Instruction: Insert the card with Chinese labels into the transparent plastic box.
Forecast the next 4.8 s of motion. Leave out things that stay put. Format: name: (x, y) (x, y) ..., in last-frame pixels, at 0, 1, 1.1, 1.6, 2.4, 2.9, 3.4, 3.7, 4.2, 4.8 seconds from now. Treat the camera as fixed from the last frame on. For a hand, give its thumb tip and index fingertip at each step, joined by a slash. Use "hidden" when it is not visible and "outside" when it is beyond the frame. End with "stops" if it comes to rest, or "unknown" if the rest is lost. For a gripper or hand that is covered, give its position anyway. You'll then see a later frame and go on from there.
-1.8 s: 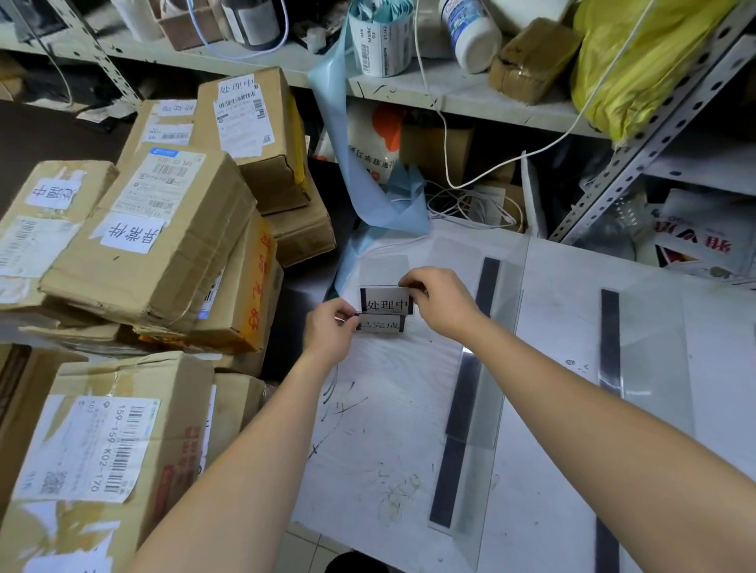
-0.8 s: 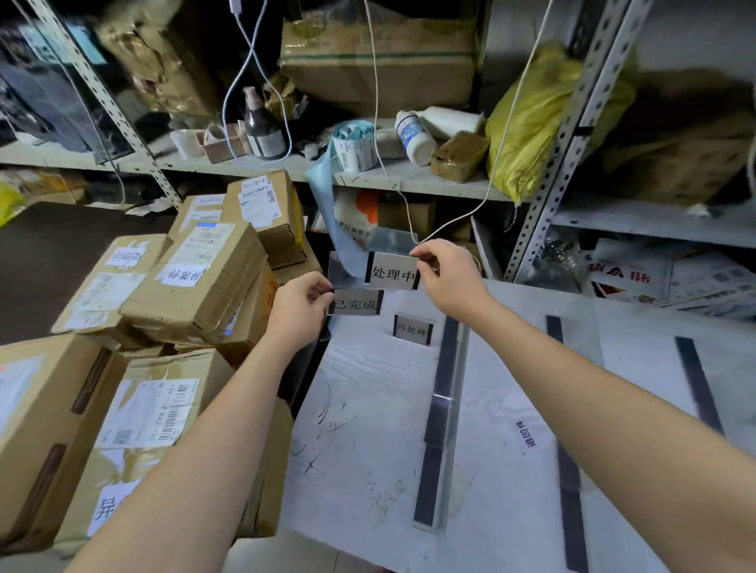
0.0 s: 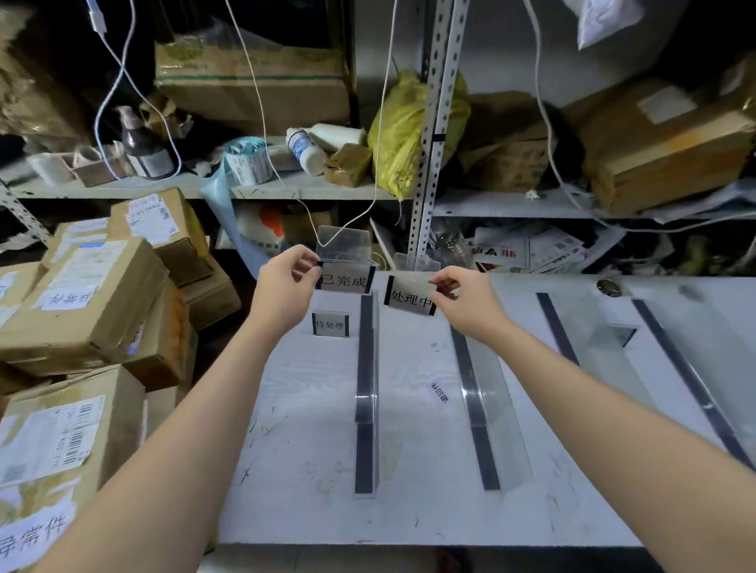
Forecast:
clear label holder with 处理中 card: (411, 295) (411, 338) (410, 342) (412, 350) stops
clear label holder with 已完成 card: (345, 276) (377, 266) (377, 268) (384, 274) (533, 284) (543, 323) (533, 328) stops
left hand: (316, 265)/(319, 267) (354, 262)/(355, 261) (354, 263)/(355, 263) (360, 269)/(362, 268) (513, 271)/(516, 272) (522, 315)/(528, 317) (514, 321)/(518, 325) (522, 310)/(518, 309) (460, 308)/(455, 298) (67, 378)/(63, 364)
right hand: (434, 293)/(431, 287) (428, 333)/(424, 330) (428, 338)/(423, 334) (432, 346)/(426, 345) (572, 305)/(569, 296) (627, 319)/(620, 312) (618, 317)/(609, 310) (598, 316)/(589, 308) (522, 309)/(513, 299) (209, 371)/(205, 345)

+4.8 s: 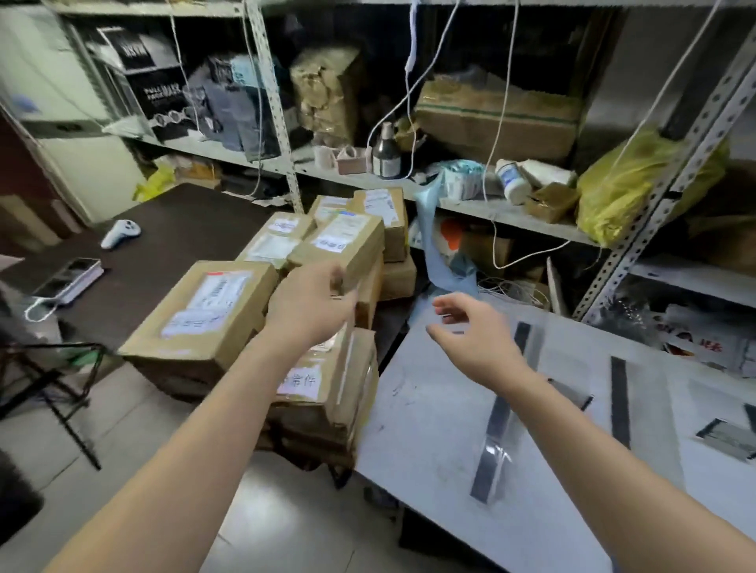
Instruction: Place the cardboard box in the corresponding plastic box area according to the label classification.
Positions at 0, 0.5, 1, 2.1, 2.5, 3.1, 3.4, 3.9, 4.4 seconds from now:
small 异常件 box with torn label: (317, 369) (317, 369) (332, 355) outside outside outside outside outside outside
left hand: (353, 291)/(350, 282) (321, 349)/(303, 328) (333, 351)/(324, 328) outside outside outside outside outside outside
right hand: (429, 325)/(430, 306) (328, 339)/(340, 317) (351, 346)/(351, 319) outside outside outside outside outside outside

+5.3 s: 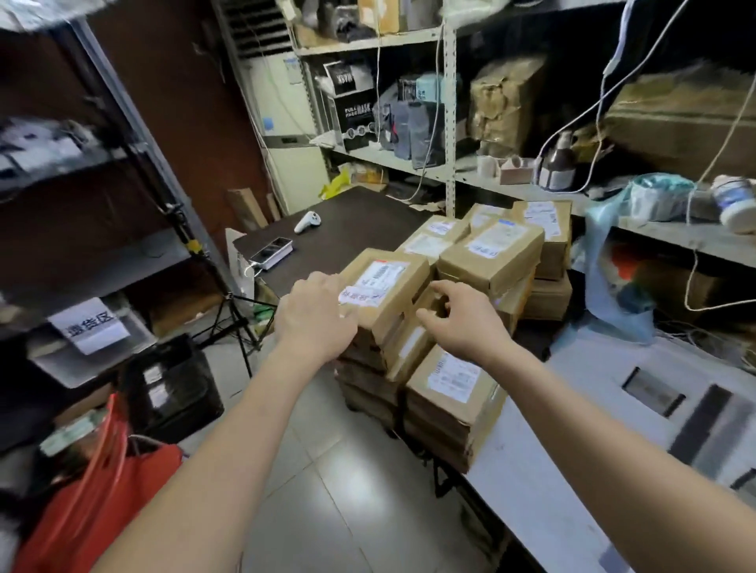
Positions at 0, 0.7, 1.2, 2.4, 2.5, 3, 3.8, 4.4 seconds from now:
wide 异常件 box with red-marked label: (376, 295) (362, 298) (382, 307) outside outside hidden hidden hidden
left hand: (353, 306)/(341, 278) (337, 296)/(340, 277) (356, 311)/(358, 278) outside outside unknown
right hand: (419, 309)/(430, 282) (372, 294)/(389, 277) (402, 313)/(423, 286) outside outside unknown

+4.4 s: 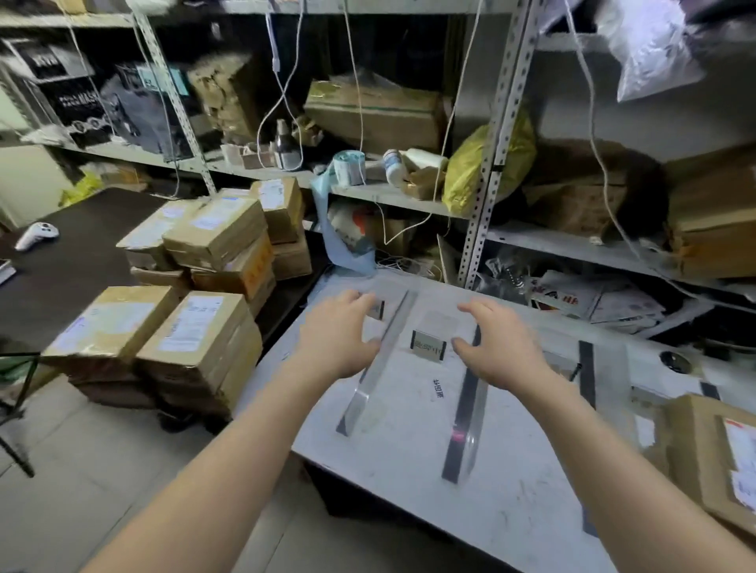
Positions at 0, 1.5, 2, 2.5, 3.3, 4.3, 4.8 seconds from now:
异常件 box with blue-marked label: (216, 227) (218, 215) (299, 237) (590, 417) outside outside outside
left hand: (381, 332)/(377, 291) (201, 225)/(188, 215) (266, 242)/(272, 219) (560, 435)/(573, 409) outside (434, 339)/(419, 294) (194, 339)/(179, 304)
right hand: (454, 336)/(458, 302) (202, 229)/(227, 214) (271, 254)/(304, 237) (600, 469)/(652, 442) outside (499, 340)/(499, 295) (259, 331)/(271, 291)

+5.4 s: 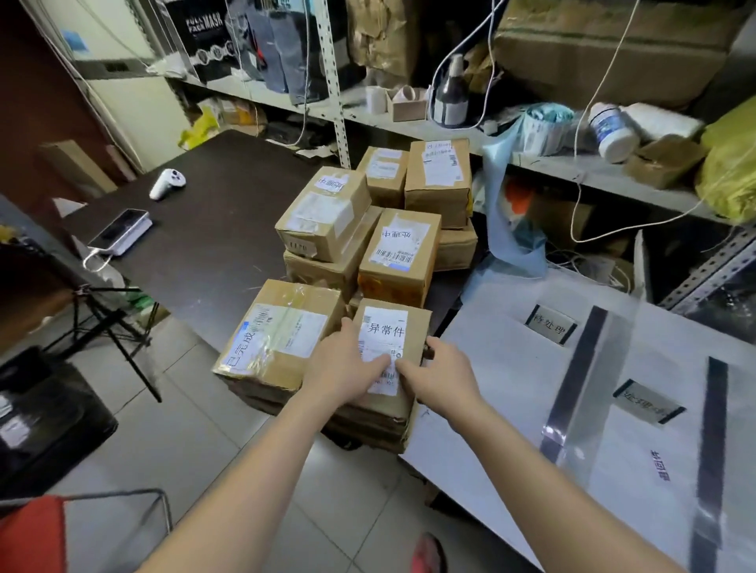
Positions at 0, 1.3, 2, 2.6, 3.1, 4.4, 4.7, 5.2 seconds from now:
small 异常件 box with barcode label: (385, 357) outside outside outside outside hidden hidden hidden

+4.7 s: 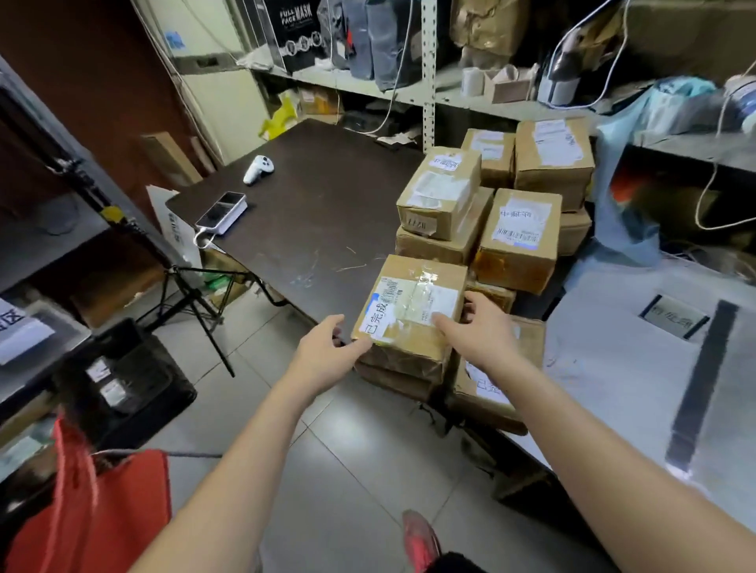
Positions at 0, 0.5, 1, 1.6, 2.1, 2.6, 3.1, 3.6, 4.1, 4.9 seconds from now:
shiny taped 已完成 box: (411, 313) (407, 304) (479, 343) outside outside outside outside outside stops
flat 已完成 box with a hole: (399, 376) (399, 376) (399, 376) (399, 376) (399, 376) (399, 376) (399, 376) (399, 376) (399, 376) (406, 324)
left hand: (375, 337)/(344, 315) (403, 329)/(396, 306) (465, 370)/(458, 340) outside outside outside outside outside (476, 366)/(453, 315) (398, 334)/(385, 318)
right hand: (433, 311)/(458, 291) (420, 313)/(444, 303) (492, 355)/(529, 344) outside outside outside outside outside (582, 366)/(578, 314) (427, 332)/(440, 308)

